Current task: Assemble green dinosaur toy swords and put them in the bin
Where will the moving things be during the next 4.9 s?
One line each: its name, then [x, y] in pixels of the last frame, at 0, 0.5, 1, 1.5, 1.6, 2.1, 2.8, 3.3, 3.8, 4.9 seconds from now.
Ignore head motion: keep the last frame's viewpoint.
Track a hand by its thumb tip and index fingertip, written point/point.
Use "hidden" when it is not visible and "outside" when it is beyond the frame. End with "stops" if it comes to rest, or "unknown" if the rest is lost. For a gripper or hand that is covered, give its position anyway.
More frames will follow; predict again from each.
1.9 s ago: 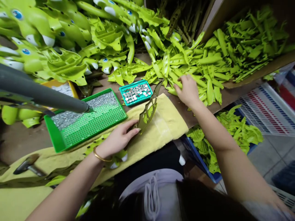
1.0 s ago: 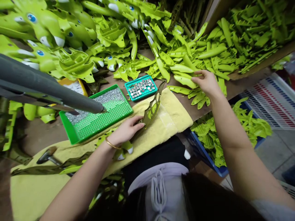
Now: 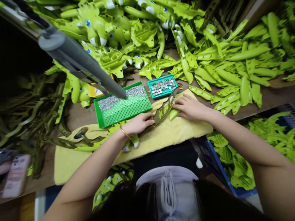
green dinosaur toy sword: [125, 134] [127, 137] [127, 135] [132, 137] [136, 136] [133, 135] [135, 135] [120, 142] [127, 141] [127, 141]
narrow green plastic cover: [175, 113] [160, 122] [161, 120] [173, 109] [174, 108] [172, 107] [184, 114] [165, 122] [154, 131] [154, 131]
gray electric screwdriver: [81, 61] [81, 61] [81, 61] [81, 61] [81, 61] [81, 61] [81, 61] [81, 61] [81, 61] [141, 55]
left hand: [156, 122]/[157, 118] [159, 118]/[160, 121] [161, 125]/[160, 123] [167, 123]/[162, 119] [168, 121]/[163, 117] [167, 116]/[161, 118] [190, 115]/[176, 115] [157, 131]/[151, 120] [89, 115]/[85, 113] [93, 109]/[93, 108]
right hand: [178, 114]/[173, 108] [163, 124]/[157, 116] [164, 124]/[156, 116] [169, 113]/[166, 117] [167, 115]/[168, 121] [162, 118]/[164, 124] [177, 113]/[179, 120] [172, 113]/[182, 119] [174, 104]/[179, 110] [123, 86]/[125, 72]

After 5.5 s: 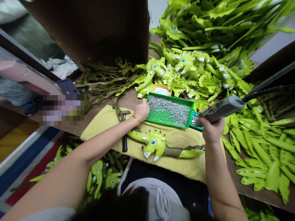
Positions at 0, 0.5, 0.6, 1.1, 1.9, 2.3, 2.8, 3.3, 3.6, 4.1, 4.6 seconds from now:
green tray of screws: [169, 111] [170, 110] [169, 111] [170, 110] [141, 108] [151, 118] [153, 114] [162, 112] [175, 116] [175, 116] [178, 115]
gray electric screwdriver: [221, 109] [218, 110] [220, 110] [236, 111] [247, 132] [187, 122] [187, 122] [192, 113] [172, 105] [152, 87] [153, 92]
left hand: [148, 104]/[146, 101] [147, 104]/[146, 102] [147, 104]/[146, 102] [148, 100]/[149, 102] [165, 82]/[163, 83] [184, 107]/[183, 109] [180, 111]/[181, 110] [188, 139]/[200, 119] [175, 131]/[179, 112] [161, 111]/[158, 101] [159, 117]/[156, 108]
right hand: [199, 116]/[206, 112] [198, 115]/[205, 113] [200, 114]/[208, 113] [210, 116]/[218, 114] [217, 137]/[224, 132] [183, 126]/[179, 123] [173, 126]/[173, 126] [175, 129]/[174, 127] [177, 129]/[178, 129] [181, 129]/[183, 129] [164, 116]/[162, 113]

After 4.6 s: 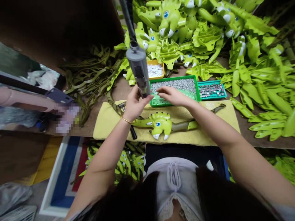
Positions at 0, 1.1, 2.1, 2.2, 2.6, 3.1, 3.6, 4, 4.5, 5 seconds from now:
green dinosaur toy sword: [161, 123] [162, 123] [156, 116] stops
gray electric screwdriver: [140, 71] [214, 50] [230, 73] [228, 73] [229, 75] [261, 110] [247, 81] [232, 75] [233, 110] [232, 98]
left hand: [154, 97]/[149, 89] [189, 129]/[188, 120] [187, 121]/[187, 113] [187, 120]/[187, 112] [184, 121]/[187, 113] [183, 121]/[186, 116] [184, 120]/[184, 115] [178, 118]/[181, 115] [180, 119]/[179, 117] [179, 119]/[179, 115]
right hand: [161, 95]/[158, 93] [211, 56]/[208, 51] [195, 81]/[192, 76] [196, 80]/[192, 78] [204, 77]/[202, 72] [224, 104]/[230, 95] [216, 82]/[226, 75] [200, 81]/[204, 71] [198, 113]/[206, 102] [195, 99]/[203, 90]

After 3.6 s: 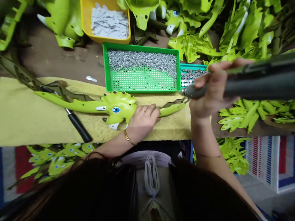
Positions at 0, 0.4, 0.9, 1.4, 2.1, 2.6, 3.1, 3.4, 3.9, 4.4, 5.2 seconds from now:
green dinosaur toy sword: [121, 110] [119, 109] [119, 111] [118, 111] [118, 110] [118, 110] [113, 110] [119, 111] [119, 114] [119, 117] [129, 115]
gray electric screwdriver: [247, 82] [223, 65] [217, 129] [221, 112] [218, 68] [210, 99] [219, 61] [209, 63] [179, 142] [192, 98] [203, 60]
left hand: [159, 118]/[159, 110] [151, 116]/[156, 110] [154, 117]/[152, 113] [153, 116]/[152, 111] [153, 116]/[153, 111] [153, 115]/[154, 112] [141, 119]/[144, 111] [111, 123]/[105, 117] [119, 123]/[112, 120] [122, 126]/[115, 122] [128, 125]/[121, 122]
right hand: [209, 76]/[225, 66] [185, 67]/[192, 52] [177, 124]/[189, 107] [174, 103]/[189, 87] [186, 67]/[201, 55] [166, 103]/[179, 90] [181, 64]/[198, 54] [176, 68]/[192, 56] [141, 142]/[157, 117] unknown

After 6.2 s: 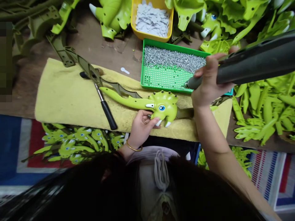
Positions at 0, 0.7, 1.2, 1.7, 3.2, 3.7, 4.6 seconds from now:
green dinosaur toy sword: [165, 108] [165, 108] [165, 107] [164, 108] [158, 106] [165, 108] [161, 120]
narrow green plastic cover: hidden hidden hidden hidden [196, 118] [199, 117] [194, 126]
gray electric screwdriver: [251, 66] [244, 66] [215, 144] hidden [200, 101] [229, 45] [203, 94]
left hand: [161, 118]/[151, 115] [162, 119]/[151, 114] [163, 127]/[153, 115] [163, 128]/[153, 116] [161, 128]/[156, 117] [132, 99]/[123, 95] [141, 105]/[133, 101]
right hand: [213, 65]/[240, 44] [203, 68]/[220, 48] [173, 152]/[193, 117] unknown

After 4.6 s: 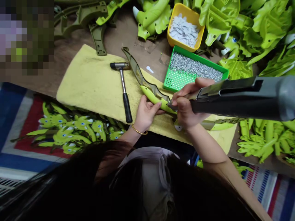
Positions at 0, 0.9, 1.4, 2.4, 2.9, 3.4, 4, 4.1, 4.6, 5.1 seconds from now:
green dinosaur toy sword: [179, 120] [190, 119] [192, 116] [175, 118] [60, 128] [75, 111] [83, 98] [82, 98] [75, 107] [84, 140]
narrow green plastic cover: [223, 126] [230, 128] [222, 131] [223, 129] [104, 42] outside hidden hidden outside [90, 72]
gray electric screwdriver: [240, 99] hidden [210, 60] [262, 101] [289, 123] stops
small black-handled hammer: [124, 92] [124, 92] [124, 92] [124, 92] [124, 92] [124, 92] [124, 92] [124, 92] [124, 92] [145, 75]
left hand: [165, 103]/[154, 98] [159, 97]/[149, 91] [162, 99]/[153, 95] [153, 121]/[159, 114] [68, 147]/[50, 155] [83, 143]/[84, 128] [78, 133]/[106, 128] [77, 134]/[105, 130] [77, 139]/[97, 133] [84, 160]/[82, 157]
right hand: [173, 105]/[188, 79] [219, 61]/[242, 41] [150, 83]/[165, 56] unknown

